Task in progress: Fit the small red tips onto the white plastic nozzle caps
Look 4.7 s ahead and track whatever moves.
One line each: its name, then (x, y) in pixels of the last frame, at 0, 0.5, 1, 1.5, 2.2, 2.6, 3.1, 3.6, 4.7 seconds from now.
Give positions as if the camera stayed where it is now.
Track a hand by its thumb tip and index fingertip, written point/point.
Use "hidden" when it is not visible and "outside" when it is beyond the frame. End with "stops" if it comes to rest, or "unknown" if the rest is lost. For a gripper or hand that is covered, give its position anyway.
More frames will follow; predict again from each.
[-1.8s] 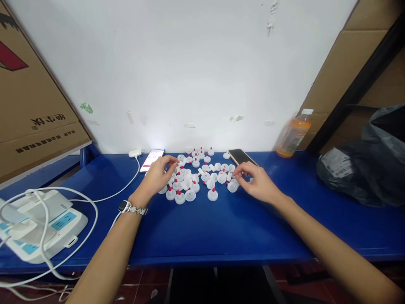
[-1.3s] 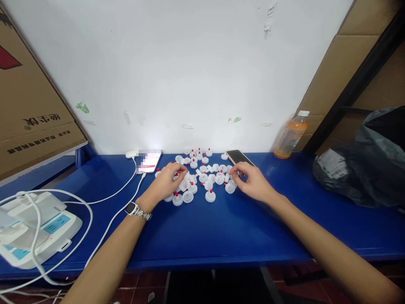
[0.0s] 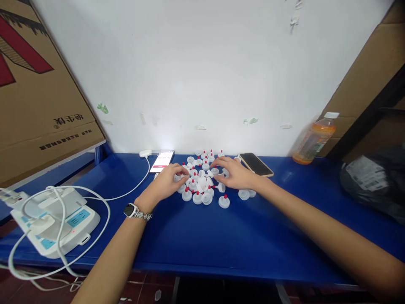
pile of white nozzle caps with red tips: (204, 179) (206, 177) (205, 181) (216, 178) stops
white plastic nozzle cap: (238, 159) (238, 159) (238, 159) (239, 158) (240, 156) (237, 155) (223, 167) (217, 171) (217, 168)
small red tip: hidden hidden hidden hidden (256, 156) (250, 157) (230, 168) (220, 169) (220, 169)
left hand: (190, 176)/(190, 177) (191, 181)/(192, 181) (192, 177)/(192, 179) (205, 168)/(204, 172) (239, 160)/(236, 155) (238, 160)/(237, 156) (221, 168)/(224, 168) (215, 166)/(212, 171) (213, 163)/(216, 171)
right hand: (217, 177)/(210, 169) (219, 175)/(214, 177) (198, 175)/(199, 176) (231, 161)/(229, 158) (256, 155)/(256, 157) (250, 159)/(250, 160) (230, 167)/(231, 169) (221, 170)/(226, 173) (223, 170)/(224, 179)

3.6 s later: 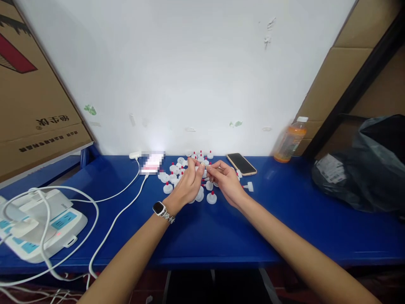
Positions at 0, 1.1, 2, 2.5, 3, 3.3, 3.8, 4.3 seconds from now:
pile of white nozzle caps with red tips: (200, 177) (200, 177) (197, 178) (198, 179) (194, 178) (194, 177) (201, 167) (201, 163)
left hand: (202, 164)/(200, 169) (200, 161)/(203, 169) (197, 183)/(195, 182) (199, 172)/(196, 175) (198, 202)/(193, 178) (203, 206)/(192, 172) (206, 183)/(197, 162) (213, 192)/(201, 165)
right hand: (207, 168)/(212, 171) (208, 167)/(210, 176) (203, 175)/(203, 173) (199, 179)/(200, 175) (200, 182)/(202, 175) (201, 182)/(202, 163) (203, 179)/(204, 166) (220, 190)/(224, 168)

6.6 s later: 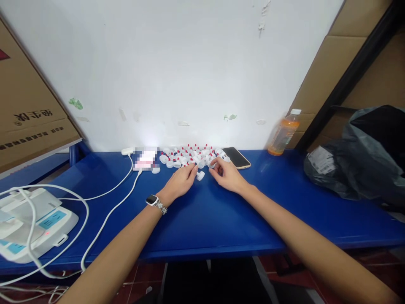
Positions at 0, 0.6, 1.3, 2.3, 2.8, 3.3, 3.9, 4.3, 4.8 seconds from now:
white plastic nozzle cap: hidden hidden hidden (190, 167) (191, 164) (190, 160) (186, 180) stops
left hand: (199, 167)/(195, 176) (202, 167)/(198, 179) (199, 182)/(198, 172) (188, 170)/(189, 170) (194, 169)/(194, 158) (187, 160)/(189, 164) (188, 183)/(189, 177) (190, 186)/(190, 178) (179, 172)/(176, 169)
right hand: (210, 170)/(210, 167) (206, 174)/(207, 182) (201, 176)/(200, 176) (193, 165)/(194, 165) (195, 160)/(199, 170) (199, 153)/(204, 167) (195, 168)/(195, 170) (197, 167)/(197, 169) (183, 166)/(187, 167)

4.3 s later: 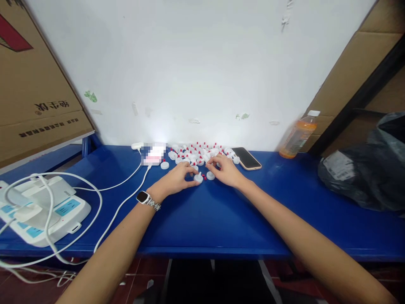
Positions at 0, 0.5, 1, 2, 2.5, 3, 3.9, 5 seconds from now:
white plastic nozzle cap: hidden (193, 167) (202, 158) (202, 157) (202, 158) (194, 164) (197, 173) (197, 173)
left hand: (200, 183)/(200, 176) (190, 170)/(187, 166) (204, 164)/(203, 154) (206, 163)/(203, 152) (198, 152)/(198, 165) (198, 168)/(195, 162) (196, 165)/(194, 151) (203, 165)/(205, 156)
right hand: (208, 165)/(207, 168) (193, 163)/(197, 164) (206, 155)/(209, 167) (206, 152)/(209, 165) (207, 153)/(212, 166) (203, 166)/(205, 169) (205, 154)/(208, 158) (205, 151)/(211, 166)

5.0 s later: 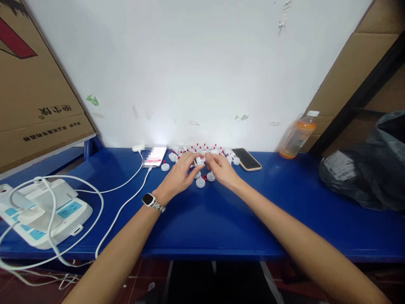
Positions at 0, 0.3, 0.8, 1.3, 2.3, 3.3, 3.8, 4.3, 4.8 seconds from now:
left hand: (202, 167)/(205, 158) (203, 168)/(205, 158) (198, 167)/(198, 157) (199, 167)/(199, 157) (194, 165)/(192, 154) (194, 159)/(193, 156) (201, 170)/(199, 163) (200, 169)/(198, 163) (197, 169)/(198, 164)
right hand: (205, 153)/(211, 167) (203, 154)/(210, 166) (205, 166)/(207, 168) (206, 158)/(206, 160) (200, 154)/(201, 156) (209, 159)/(216, 168) (221, 177)/(219, 175) (208, 168)/(207, 167) (203, 156)/(203, 158)

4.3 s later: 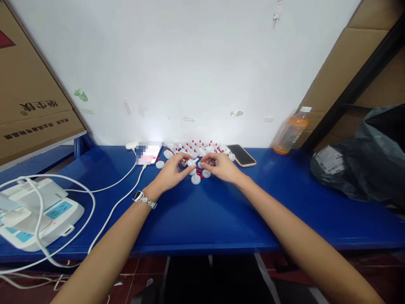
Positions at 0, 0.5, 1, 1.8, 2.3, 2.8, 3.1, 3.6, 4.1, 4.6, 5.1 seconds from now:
white plastic nozzle cap: (191, 163) (196, 156) hidden hidden hidden hidden hidden hidden hidden hidden hidden
white plastic nozzle cap: hidden hidden (194, 163) (193, 157) (193, 158) (200, 155) (197, 158) (197, 155) (196, 156) (194, 159) (182, 161)
left hand: (195, 166)/(193, 160) (191, 166)/(192, 161) (182, 165)/(181, 163) (189, 159)/(188, 158) (195, 162)/(199, 158) (198, 165)/(201, 153) (200, 164)/(200, 153) (199, 157)/(200, 154) (196, 151)/(192, 166) (198, 163)/(196, 161) (189, 165)/(187, 160)
right hand: (203, 164)/(202, 164) (198, 153)/(197, 154) (193, 159)/(192, 161) (192, 161)/(192, 156) (194, 154)/(195, 168) (203, 151)/(208, 164) (200, 149)/(205, 165) (200, 147)/(207, 163) (200, 150)/(206, 166) (197, 155)/(204, 166) (200, 163)/(202, 167)

